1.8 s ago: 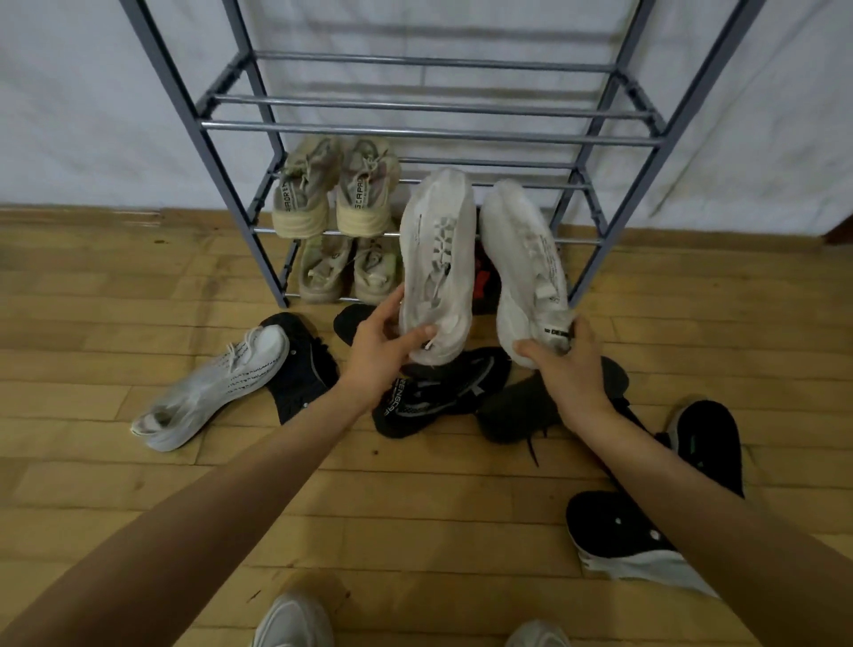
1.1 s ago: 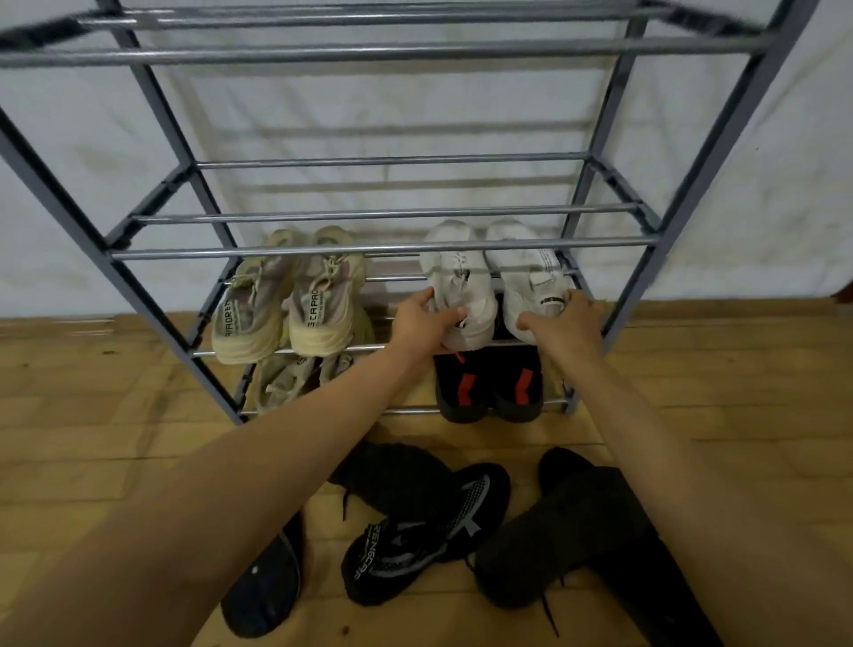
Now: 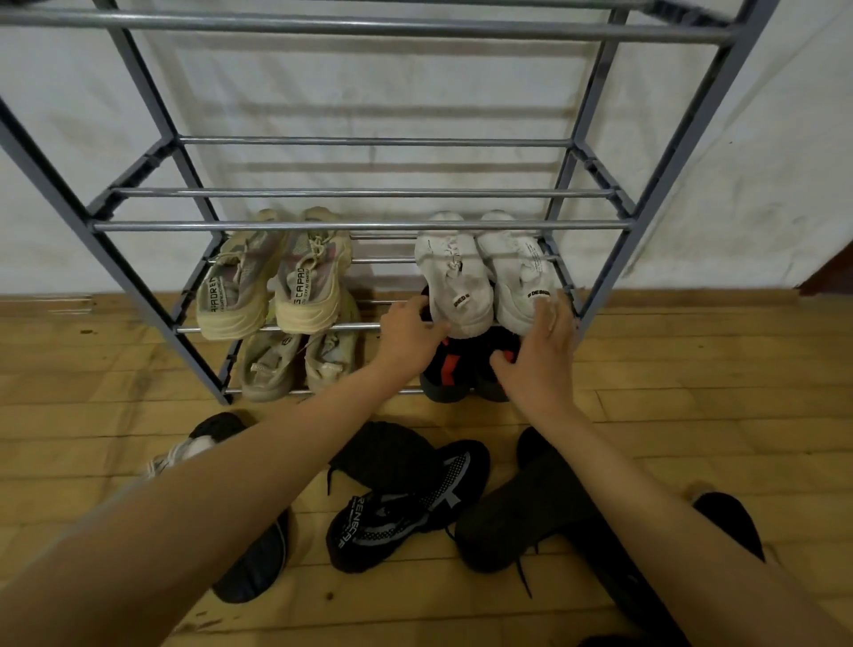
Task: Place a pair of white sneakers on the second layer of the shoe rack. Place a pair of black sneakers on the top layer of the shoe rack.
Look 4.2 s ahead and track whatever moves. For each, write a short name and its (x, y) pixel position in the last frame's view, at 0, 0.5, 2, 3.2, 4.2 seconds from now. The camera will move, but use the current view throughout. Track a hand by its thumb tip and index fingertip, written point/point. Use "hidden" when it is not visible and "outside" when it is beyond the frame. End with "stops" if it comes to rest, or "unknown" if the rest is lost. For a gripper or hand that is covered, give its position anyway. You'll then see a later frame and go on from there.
black sneaker with gray stripes: (386, 456) (353, 453) (366, 492) (341, 461) (328, 570)
black sneaker with gray stripes: (409, 508) (409, 508) (409, 508) (415, 500) (424, 571)
left hand: (452, 323)/(438, 307) (339, 507)/(335, 471) (304, 510)/(312, 464) (325, 520)/(284, 473) outside/(269, 632)
right hand: (494, 346)/(540, 294) (404, 502)/(417, 440) (441, 523)/(422, 492) (354, 554)/(349, 533) outside/(472, 588)

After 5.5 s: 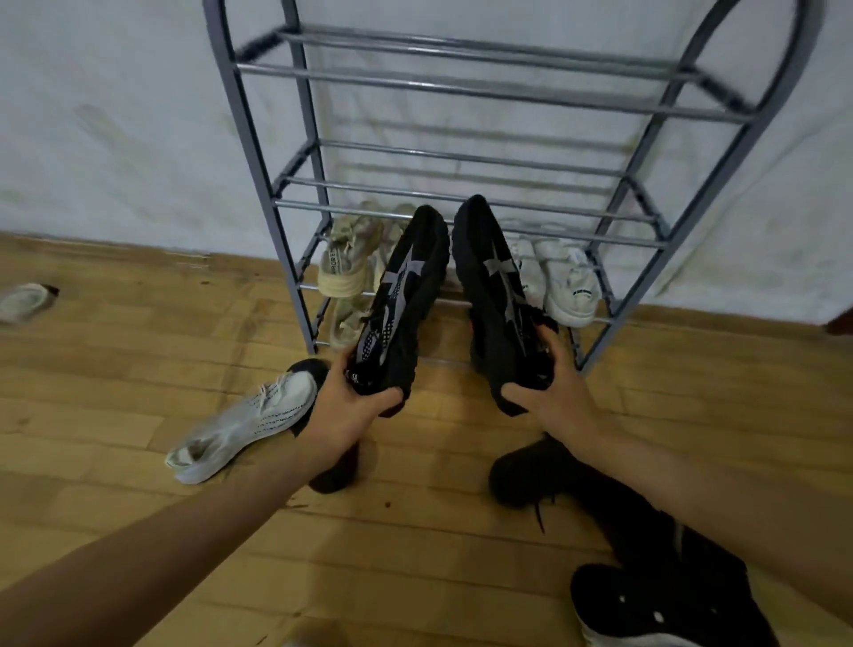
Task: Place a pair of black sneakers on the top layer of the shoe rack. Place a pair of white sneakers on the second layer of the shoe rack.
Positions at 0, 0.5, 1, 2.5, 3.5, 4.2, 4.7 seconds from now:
black sneaker with gray stripes: (403, 304) (376, 203) (350, 143) (328, 152) (322, 182) stops
black sneaker with gray stripes: (500, 302) (503, 202) (442, 150) (392, 156) (393, 188) stops
white knit sneaker with green label: (244, 424) (244, 424) (244, 424) (244, 424) (251, 414) (398, 441) (400, 448)
black sneaker with green marks and white sole: (329, 434) (329, 434) (329, 434) (329, 434) (317, 417) (443, 440) (455, 450)
left hand: (403, 393)/(368, 345) (389, 256)/(369, 238) (358, 177)/(320, 166) (314, 213)/(295, 166) (236, 441)/(232, 416) (398, 454)/(401, 455) (423, 508)/(437, 469)
right hand: (496, 385)/(531, 322) (491, 255)/(531, 220) (421, 161)/(451, 162) (377, 210)/(398, 163) (299, 474)/(334, 409) (457, 499)/(472, 453) (559, 556)/(554, 503)

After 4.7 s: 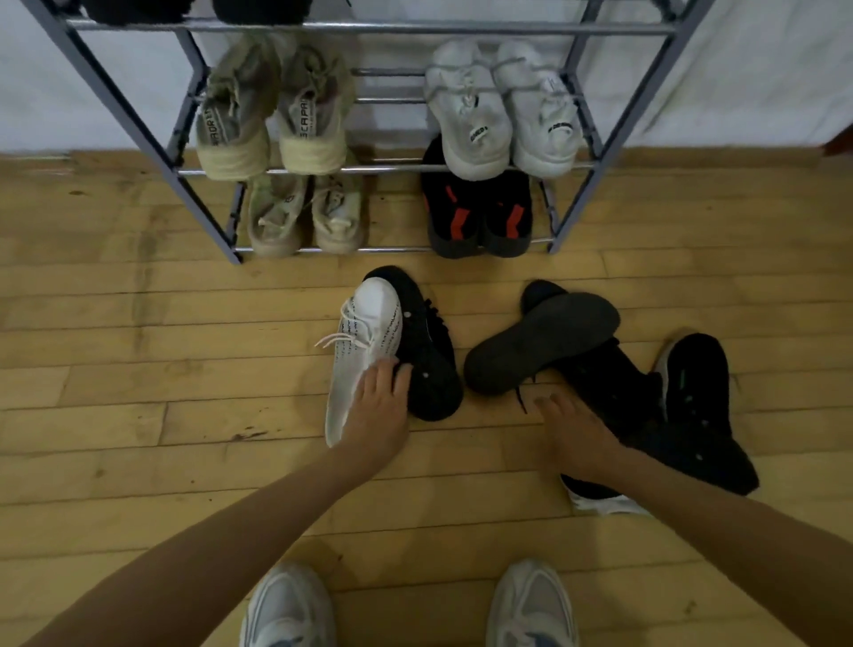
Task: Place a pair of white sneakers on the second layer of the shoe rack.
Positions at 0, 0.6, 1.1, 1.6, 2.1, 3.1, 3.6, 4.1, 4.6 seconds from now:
white knit sneaker with green label: (361, 358) (361, 358) (361, 358) (365, 363) (364, 355) (419, 199) outside outside outside
white knit sneaker with green label: (666, 470) (644, 429) (530, 322) (467, 305) (465, 350) (548, 215) outside outside outside
left hand: (395, 421)/(405, 378) (480, 428)/(475, 388) (443, 368)/(447, 347) (389, 417)/(335, 384) (389, 438)/(326, 387) (421, 340)/(381, 245) (447, 145)/(383, 19) (449, 83)/outside outside
right hand: (544, 444)/(536, 392) (567, 432)/(580, 366) (519, 334)/(569, 259) (447, 334)/(505, 252) (476, 416)/(526, 375) (545, 304)/(592, 251) (625, 74)/(666, 26) (587, 24)/outside outside

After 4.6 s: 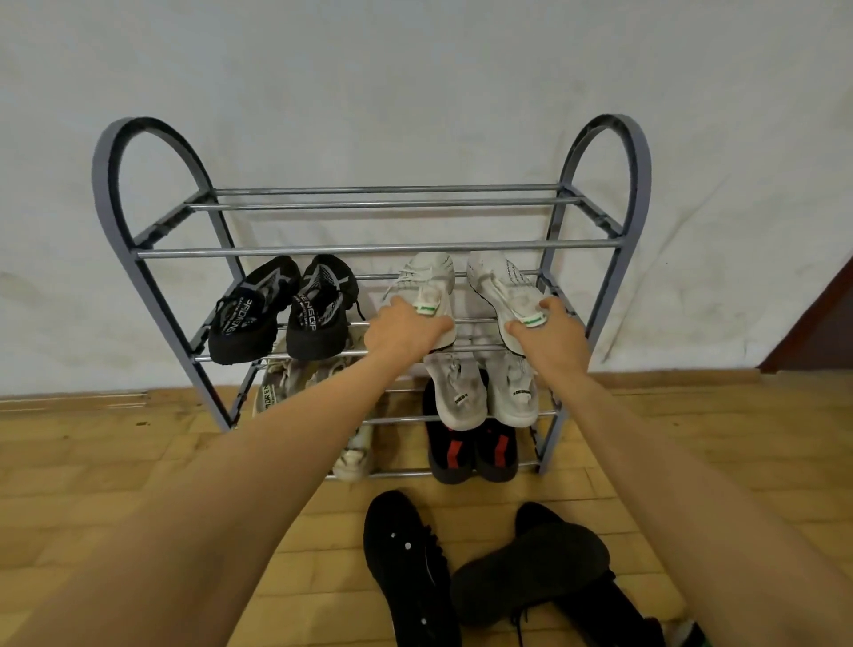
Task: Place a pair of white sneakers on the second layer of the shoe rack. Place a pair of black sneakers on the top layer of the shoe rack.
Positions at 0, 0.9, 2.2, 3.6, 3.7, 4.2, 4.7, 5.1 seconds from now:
white knit sneaker with green label: (421, 296) (457, 297) (461, 312) stops
white knit sneaker with green label: (508, 296) (525, 298) (535, 329) stops
black sneaker with orange marks: (529, 572) (529, 572) (531, 571) outside outside outside (533, 600) (488, 588)
black sneaker with orange marks: (597, 607) (597, 607) (597, 607) (597, 607) (597, 607) (597, 607) (597, 607) (577, 583)
black sneaker with green marks and white sole: (411, 574) (411, 574) (409, 571) (326, 618) (327, 619) (408, 620) (421, 609) (421, 609)
left hand: (452, 319)/(406, 309) (489, 337)/(436, 304) (446, 613)/(431, 552) outside outside outside/(386, 635) (485, 633)/(494, 617) (482, 632)/(468, 597)
right hand: (511, 320)/(540, 302) (518, 333)/(560, 309) (507, 611)/(497, 551) outside outside outside outside/(561, 614) (581, 631)/(591, 598)

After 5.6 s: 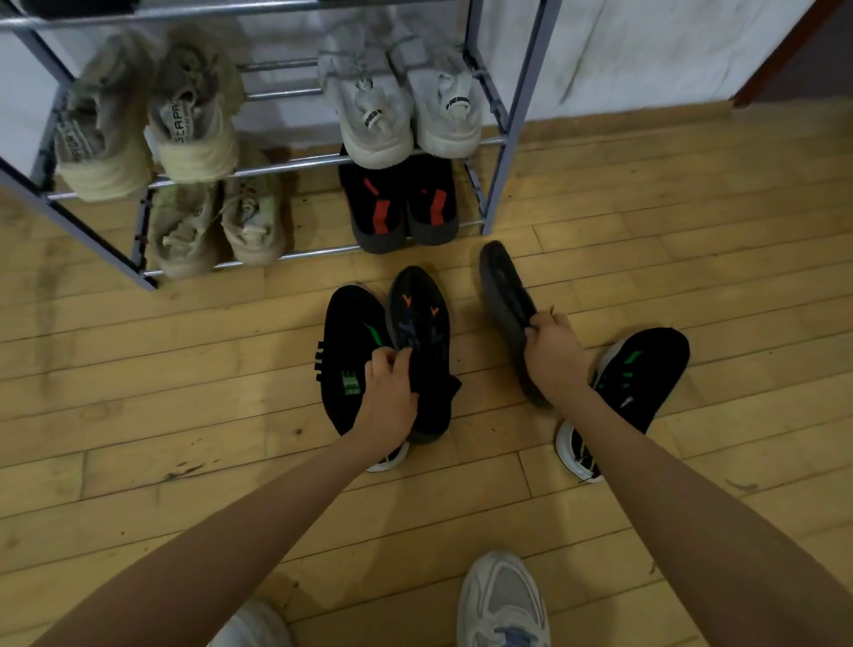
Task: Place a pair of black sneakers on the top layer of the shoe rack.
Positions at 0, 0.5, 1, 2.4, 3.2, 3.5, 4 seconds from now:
black sneaker with orange marks: (421, 350) (419, 344) (415, 349) (434, 54) hidden hidden outside
black sneaker with orange marks: (514, 320) (347, 332) (292, 371) (39, 47) hidden hidden hidden
left hand: (413, 385)/(404, 343) (385, 379)/(362, 351) (310, 404)/(307, 392) (273, 326)/(156, 194) unknown
right hand: (533, 326)/(534, 322) (375, 337)/(366, 338) (377, 410)/(446, 356) (369, 280)/(462, 150) unknown

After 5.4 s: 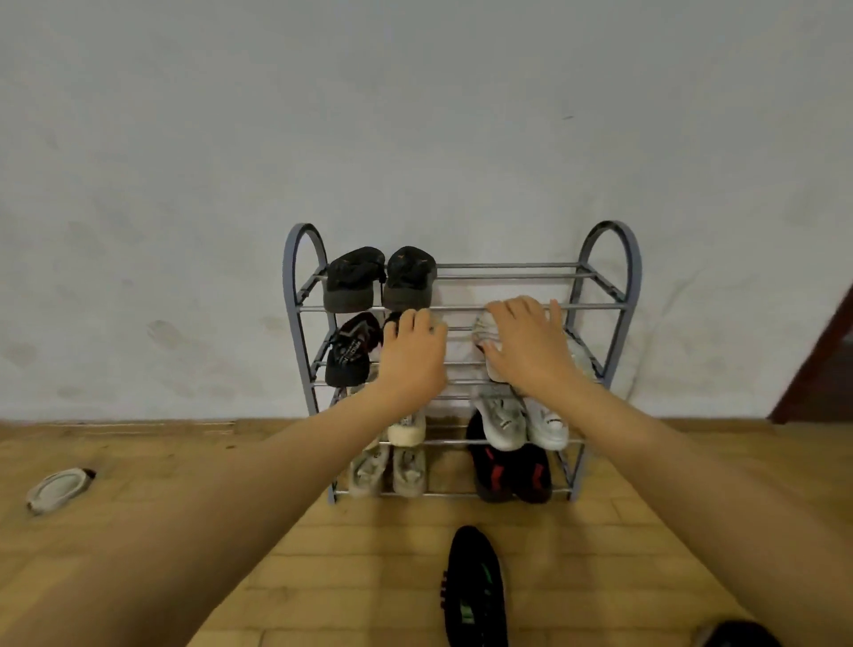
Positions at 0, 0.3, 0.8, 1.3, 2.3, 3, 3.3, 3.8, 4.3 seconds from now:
black sneaker with green marks and white sole: (475, 591) (475, 591) (475, 591) (496, 602) (551, 621) (535, 624) (537, 627) (569, 597) (627, 446)
black sneaker with green marks and white sole: (737, 635) (737, 635) (737, 635) outside (527, 591) (484, 603) (486, 604) (526, 604) (585, 504)
left hand: (433, 356)/(434, 325) (529, 455)/(537, 422) (552, 605)/(543, 568) outside/(493, 614) (477, 609)/(473, 613) outside/(443, 645) outside/(438, 646) outside/(463, 613) (554, 529)/(488, 461)
right hand: (485, 337)/(486, 305) (638, 445)/(637, 416) (676, 644)/(691, 607) outside (484, 641)/(500, 610) outside/(554, 632) outside/(546, 632) outside/(579, 607) (599, 531)/(634, 465)

